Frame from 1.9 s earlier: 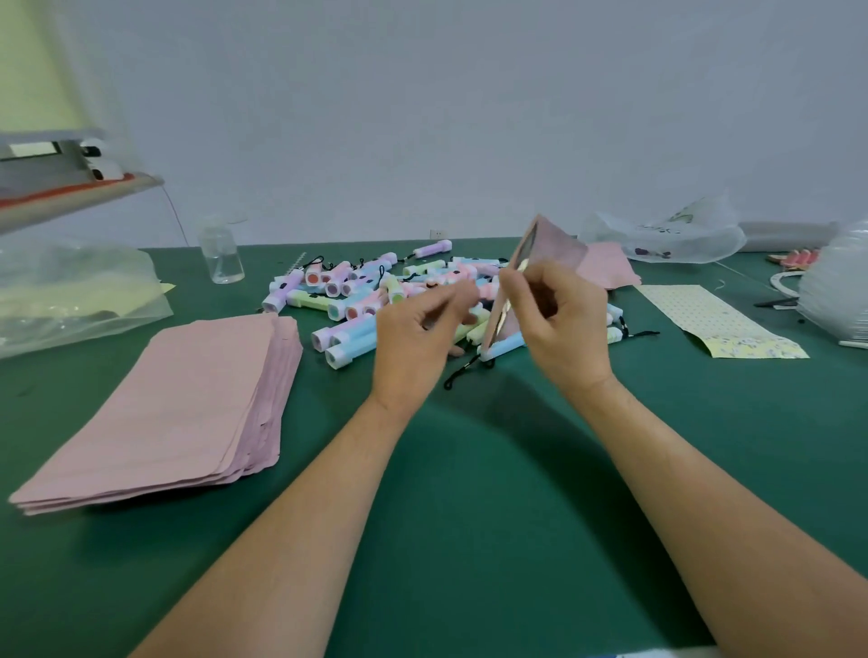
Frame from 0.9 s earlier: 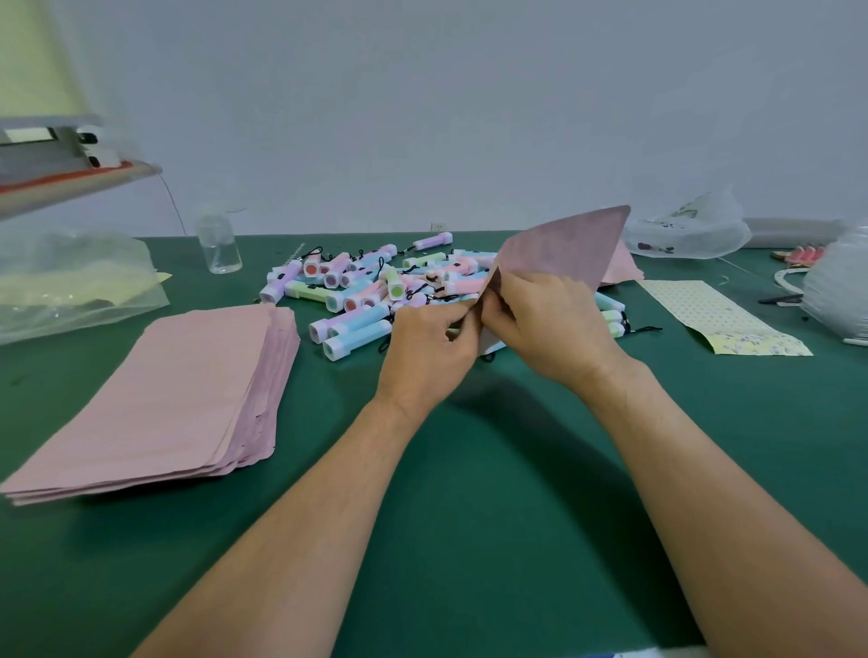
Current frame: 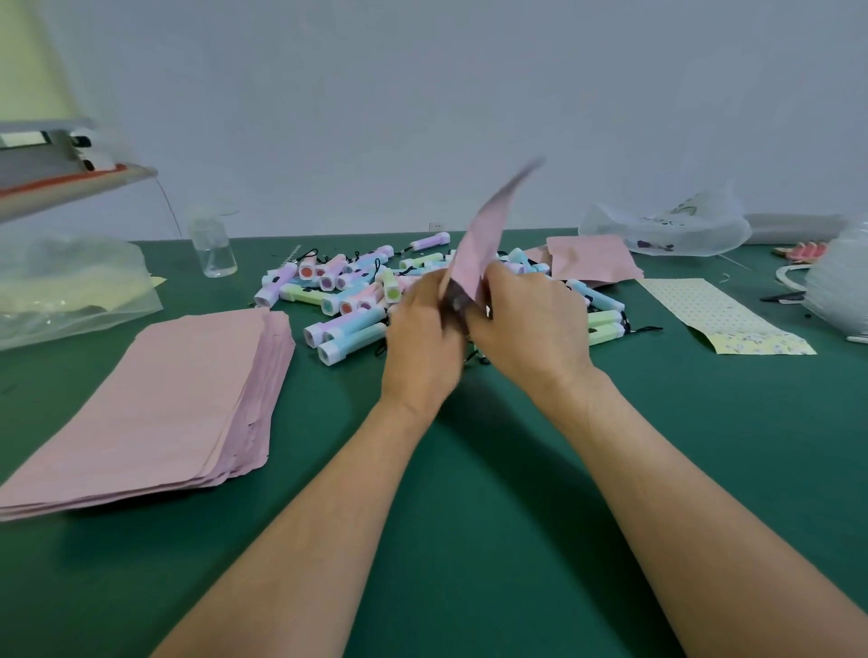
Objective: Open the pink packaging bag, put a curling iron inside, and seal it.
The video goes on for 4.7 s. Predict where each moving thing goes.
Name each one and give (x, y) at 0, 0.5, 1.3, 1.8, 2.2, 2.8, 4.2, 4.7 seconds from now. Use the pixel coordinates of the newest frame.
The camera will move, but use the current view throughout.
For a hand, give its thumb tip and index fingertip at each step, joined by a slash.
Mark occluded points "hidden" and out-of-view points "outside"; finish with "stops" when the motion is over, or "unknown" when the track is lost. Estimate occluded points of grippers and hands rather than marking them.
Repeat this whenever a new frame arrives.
pink packaging bag: (479, 244) (471, 255) (477, 235) (430, 312) (424, 303) (444, 283) (453, 287) (451, 294)
left hand: (451, 308)/(457, 296) (457, 301)/(436, 303) (461, 322)/(428, 247) (393, 278)/(359, 265) (353, 273)/(380, 273) (445, 295)/(450, 281) (471, 282)/(483, 285) (449, 284)/(500, 304)
right hand: (479, 292)/(500, 299) (464, 297)/(479, 314) (531, 283)/(538, 307) (499, 340)/(455, 290) (482, 323)/(454, 296) (476, 304)/(506, 317) (513, 298)/(505, 279) (499, 310)/(497, 302)

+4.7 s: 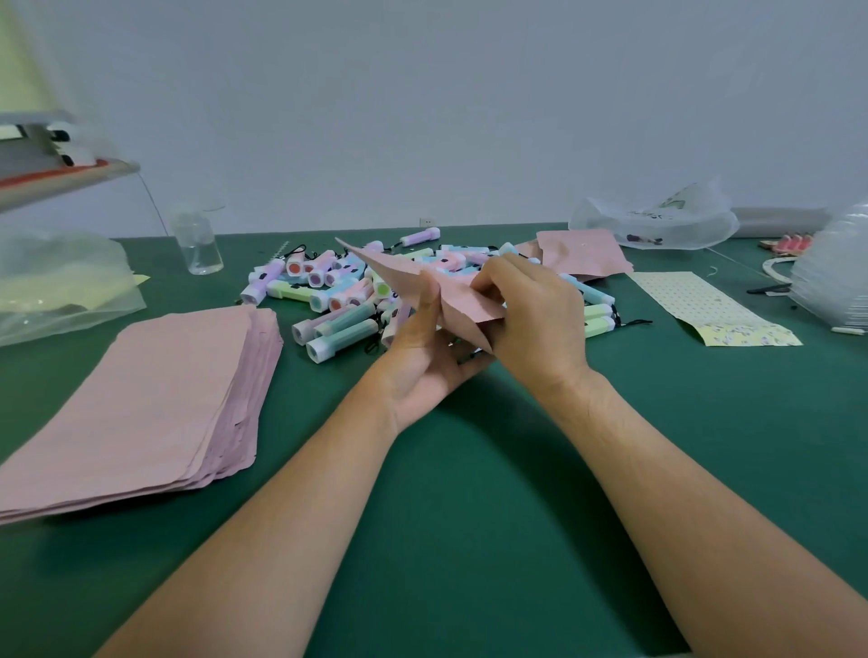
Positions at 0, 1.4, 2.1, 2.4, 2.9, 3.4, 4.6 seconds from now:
pink packaging bag: (441, 289) (453, 276) (449, 257) (445, 265) (464, 247) (456, 252) (367, 255)
left hand: (439, 278)/(490, 298) (434, 333)/(422, 269) (430, 306)/(407, 253) (415, 322)/(436, 305) (453, 296)/(404, 260) (425, 309)/(422, 273) (388, 309)/(402, 322)
right hand: (489, 304)/(487, 296) (506, 292)/(509, 290) (490, 302)/(503, 304) (489, 313)/(490, 294) (511, 314)/(504, 286) (499, 297)/(513, 296) (515, 272)/(505, 288)

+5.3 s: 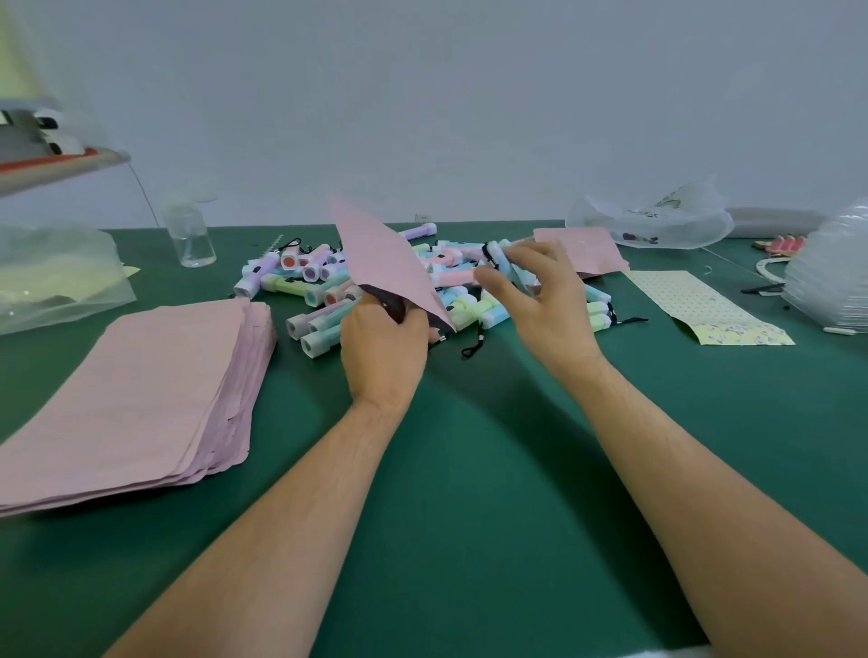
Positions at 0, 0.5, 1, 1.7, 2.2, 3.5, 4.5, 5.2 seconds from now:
pink packaging bag: (387, 263) (423, 246) (399, 249) (426, 250) (434, 263) (443, 252) (451, 238) (449, 236)
light blue mini curling iron: (509, 269) (464, 283) (499, 249) (498, 264) hidden hidden hidden hidden
left hand: (408, 306)/(418, 314) (432, 285)/(429, 291) (450, 291)/(428, 227) (461, 282)/(455, 227) (483, 293)/(488, 242) (422, 263)/(432, 224) (425, 263)/(438, 249) (430, 258)/(441, 221)
right hand: (484, 267)/(483, 266) (477, 261)/(459, 260) (491, 246)/(498, 258) (479, 261)/(529, 224) (505, 295)/(505, 220) (471, 305)/(465, 220) (472, 306)/(435, 224) (460, 282)/(446, 205)

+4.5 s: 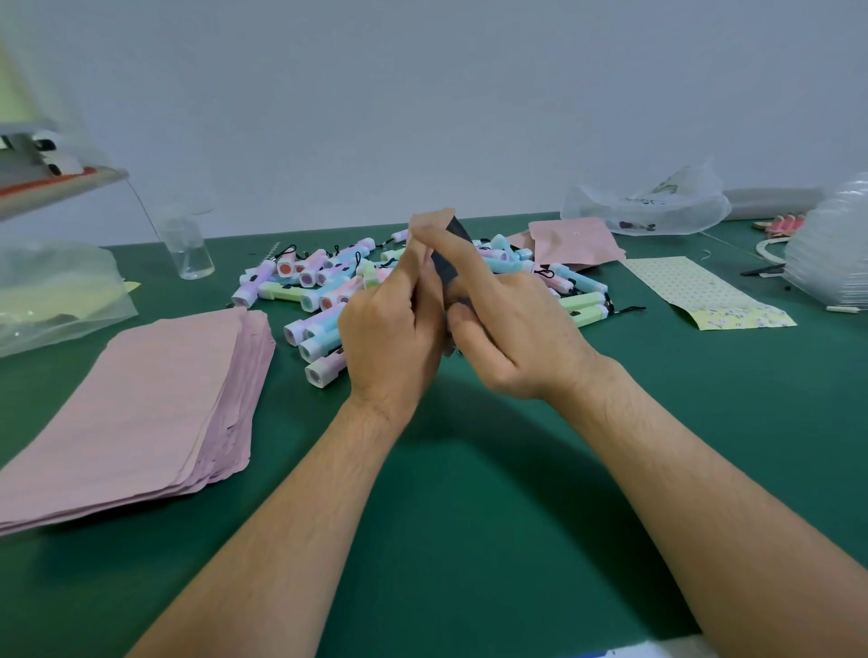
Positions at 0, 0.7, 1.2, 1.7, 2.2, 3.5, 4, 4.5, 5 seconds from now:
pink packaging bag: (437, 237) (434, 236) (412, 262) (434, 282) (457, 359) (461, 395) (461, 393) (463, 393) (463, 403)
left hand: (413, 263)/(427, 248) (418, 258)/(427, 221) (373, 202)/(360, 245) (315, 237)/(382, 250) (410, 302)/(427, 307) (452, 320)/(448, 308) (451, 322)/(437, 291) (441, 317)/(439, 317) (443, 325)/(438, 302)
right hand: (461, 304)/(419, 224) (444, 281)/(428, 205) (491, 226)/(492, 180) (472, 283)/(466, 289) (495, 287)/(488, 300) (465, 314)/(480, 333) (513, 286)/(507, 294) (765, 324)/(744, 292) (734, 315)/(717, 317)

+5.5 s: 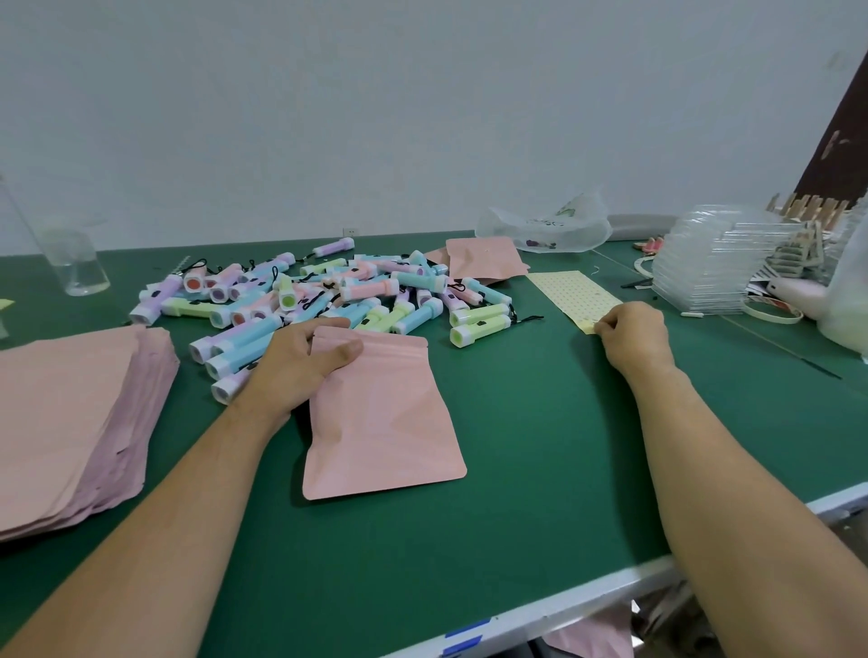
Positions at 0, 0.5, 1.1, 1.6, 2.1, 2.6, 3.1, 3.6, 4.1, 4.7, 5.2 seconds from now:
pink packaging bag: (381, 412) (379, 414) (380, 413) (384, 392) (381, 401) (382, 395) (341, 325) (494, 226) (480, 250) (497, 245) (497, 245)
pink packaging bag: (47, 423) (47, 423) (47, 423) (47, 423) (47, 423) (47, 423) (47, 423) (47, 423) (47, 423) (47, 423) outside
small round sticker: hidden hidden hidden (464, 302) (412, 344) (361, 383) (333, 327) hidden hidden hidden hidden
left hand: (358, 339)/(350, 317) (360, 341)/(352, 320) (360, 340)/(353, 323) (341, 319)/(330, 307) (343, 325)/(331, 314) (347, 321)/(338, 313) (273, 293)/(273, 296) (303, 300)/(308, 294) (326, 312)/(333, 305) (294, 295)/(296, 275) (136, 367)/(62, 307)
right hand: (609, 324)/(607, 335) (601, 326)/(589, 327) (596, 325)/(591, 330) (466, 305)/(468, 317) (360, 371)/(382, 388) (384, 331)/(385, 312) (380, 351)/(381, 370) (498, 256)/(509, 289) (499, 255)/(507, 255) (469, 273)/(467, 296) (473, 320)/(477, 304)

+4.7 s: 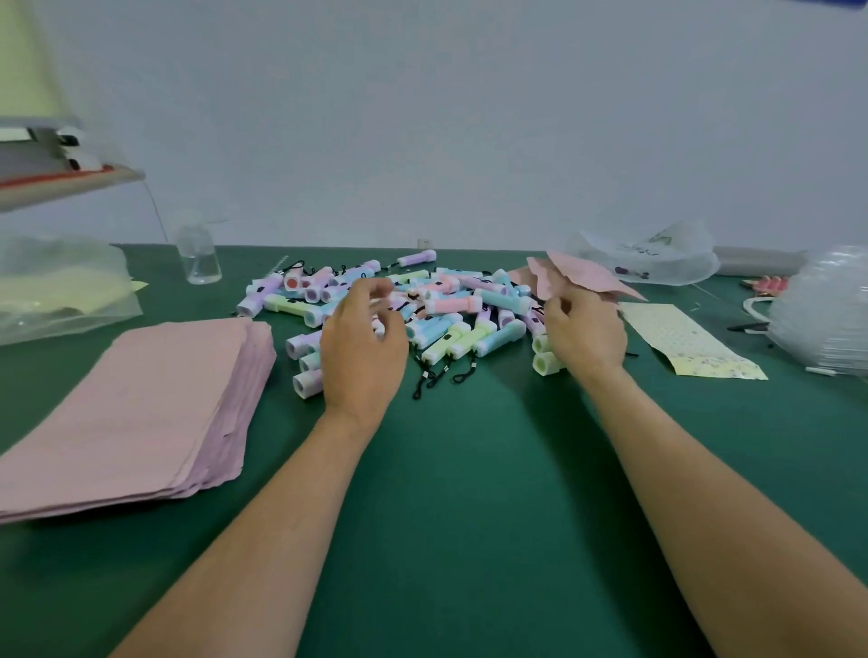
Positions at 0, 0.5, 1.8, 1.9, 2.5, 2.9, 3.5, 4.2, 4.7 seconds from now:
pink packaging bag: (130, 410) (110, 420) (397, 312) (407, 310) (412, 322) (470, 327) (511, 338) (495, 375) (510, 376)
left hand: (389, 306)/(393, 287) (241, 356)/(191, 296) (367, 303)/(344, 283) (372, 305)/(348, 287) (363, 304)/(339, 284) (451, 328)/(439, 307) (427, 310)/(402, 298) (443, 325)/(449, 309) (455, 336)/(457, 317)
right hand: (561, 300)/(556, 323) (558, 349)/(564, 332) (475, 319)/(461, 347) (471, 329)/(466, 353) (454, 338)/(471, 358) (471, 319)/(490, 351) (568, 322)/(544, 307) (453, 320)/(452, 313) (473, 317)/(466, 334)

